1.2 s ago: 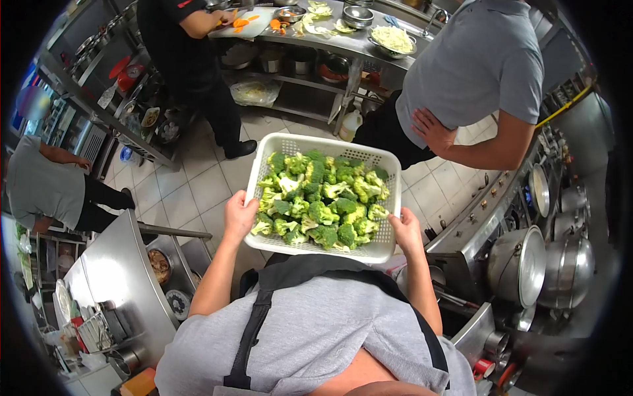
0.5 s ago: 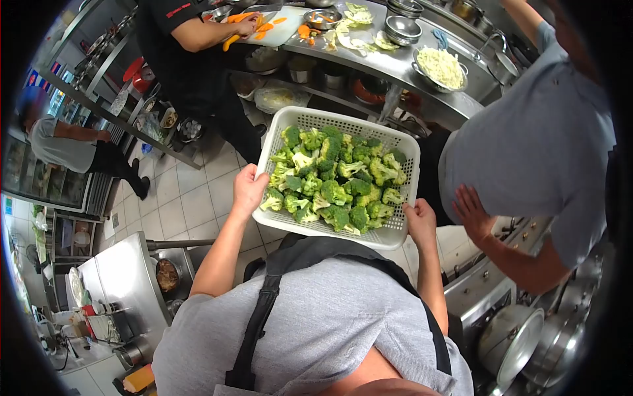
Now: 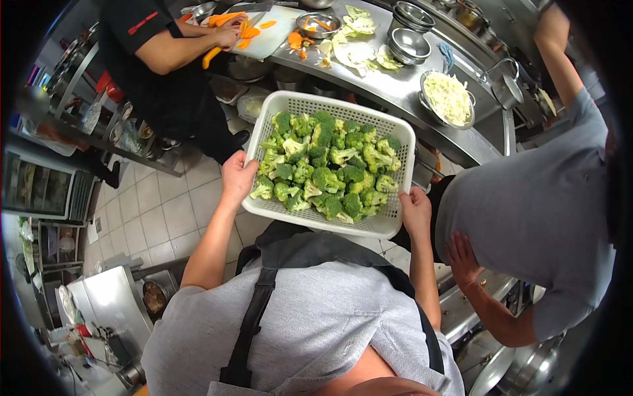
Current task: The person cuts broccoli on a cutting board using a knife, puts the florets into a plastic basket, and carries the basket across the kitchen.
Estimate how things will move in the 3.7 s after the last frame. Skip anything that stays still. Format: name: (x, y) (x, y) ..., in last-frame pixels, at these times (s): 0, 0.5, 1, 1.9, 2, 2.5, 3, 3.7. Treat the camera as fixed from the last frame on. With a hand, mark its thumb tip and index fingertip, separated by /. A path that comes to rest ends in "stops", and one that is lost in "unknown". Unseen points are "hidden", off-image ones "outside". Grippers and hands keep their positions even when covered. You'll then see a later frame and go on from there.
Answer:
left hand: (255, 162)/(253, 166) (256, 158)/(252, 164) (253, 149)/(260, 150) (252, 148)/(259, 149) (252, 150)/(259, 150) (253, 150)/(258, 148) (253, 151)/(258, 147) (254, 150)/(259, 155)
right hand: (401, 190)/(402, 195) (399, 193)/(401, 196) (402, 184)/(403, 176) stops

